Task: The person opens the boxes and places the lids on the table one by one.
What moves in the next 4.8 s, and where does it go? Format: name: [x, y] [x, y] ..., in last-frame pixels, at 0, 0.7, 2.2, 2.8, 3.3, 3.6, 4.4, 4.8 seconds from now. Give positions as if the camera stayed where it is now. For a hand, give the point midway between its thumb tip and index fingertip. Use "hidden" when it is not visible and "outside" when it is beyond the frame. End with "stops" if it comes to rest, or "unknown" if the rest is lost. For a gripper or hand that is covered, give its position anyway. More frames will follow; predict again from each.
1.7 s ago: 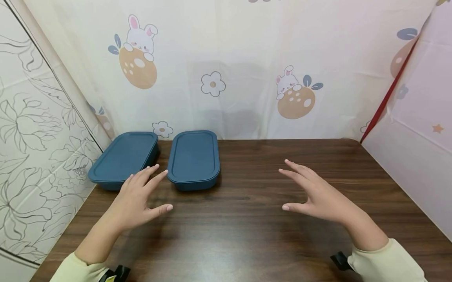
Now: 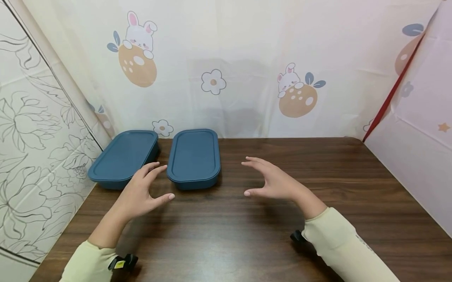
blue rectangular box base: [194, 185] [194, 185] [194, 184] [197, 184] [202, 185] [206, 186] [219, 193] [226, 197]
blue rectangular lid: [194, 154] [194, 154] [194, 155] [197, 154] [201, 153] [205, 154] [218, 157] [225, 161]
left hand: [175, 182] [178, 174] [176, 162] [179, 162] [184, 162] [188, 163] [199, 168] [206, 171]
right hand: [249, 179] [236, 169] [223, 161] [226, 160] [232, 160] [237, 162] [252, 166] [259, 171]

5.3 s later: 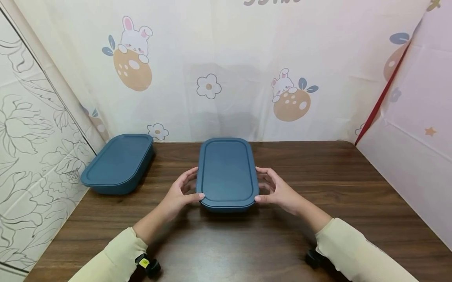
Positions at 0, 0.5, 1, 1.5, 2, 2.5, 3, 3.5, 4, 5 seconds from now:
blue rectangular box base: [228, 208] [229, 214] [228, 219] [229, 220] [229, 221] [226, 222] [226, 222] [226, 222] [226, 222] [214, 221]
blue rectangular lid: [227, 172] [228, 176] [229, 181] stops
left hand: [208, 182] [209, 188] [210, 193] [211, 194] [211, 193] [208, 191] [208, 196] [211, 207] [211, 213] [211, 211]
right hand: [262, 184] [263, 189] [264, 194] [265, 196] [265, 195] [267, 189] [266, 186] [250, 200] [229, 216] [225, 216]

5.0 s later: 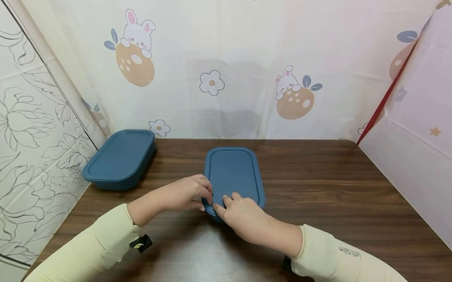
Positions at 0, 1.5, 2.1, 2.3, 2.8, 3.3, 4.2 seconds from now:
blue rectangular lid: [233, 179] [234, 179] [235, 175] [235, 175] [237, 175] [239, 173] [246, 167]
left hand: [214, 209] [215, 205] [217, 200] [217, 200] [214, 194] [207, 193] [201, 192]
right hand: [228, 213] [229, 212] [232, 209] [233, 209] [241, 209] [250, 204] [267, 197]

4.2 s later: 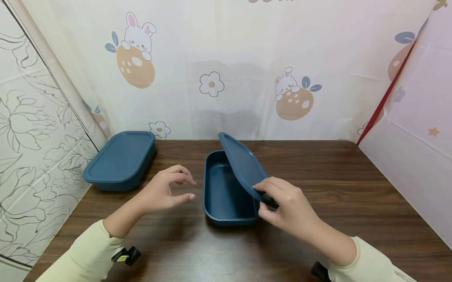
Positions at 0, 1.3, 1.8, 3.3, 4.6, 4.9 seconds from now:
blue rectangular box base: [229, 190] [233, 188] [233, 187] [233, 188] [244, 186] [249, 183]
blue rectangular lid: [246, 168] [261, 164] [268, 165] [296, 161] [312, 162] [316, 161]
left hand: [201, 193] [211, 186] [212, 189] [212, 189] [222, 187] [228, 184]
right hand: [266, 197] [287, 195] [295, 193] [330, 178] [344, 176] [349, 175]

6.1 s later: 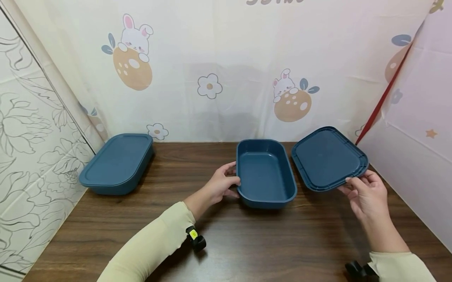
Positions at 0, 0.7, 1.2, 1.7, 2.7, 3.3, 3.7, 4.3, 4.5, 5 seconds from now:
blue rectangular box base: [265, 173] [275, 166] [276, 164] [280, 165] [284, 163] stops
left hand: [245, 173] [258, 166] [261, 164] [264, 165] [270, 165] [270, 166] [264, 173] [253, 181] [249, 183] [234, 184]

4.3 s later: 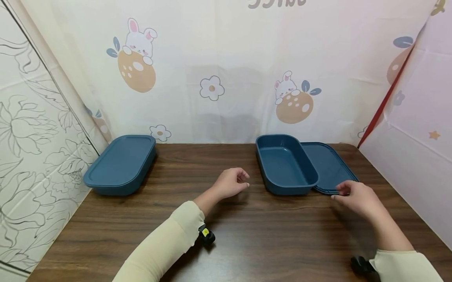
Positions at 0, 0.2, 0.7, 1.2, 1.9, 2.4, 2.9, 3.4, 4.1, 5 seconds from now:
left hand: [255, 182] [251, 184] [236, 185] [223, 187] [202, 190] [182, 186] [162, 182] [138, 176] [112, 171] [108, 164]
right hand: [344, 195] [336, 200] [314, 203] [292, 202] [270, 195] [257, 193] [245, 193] [230, 194] [209, 194] [191, 184]

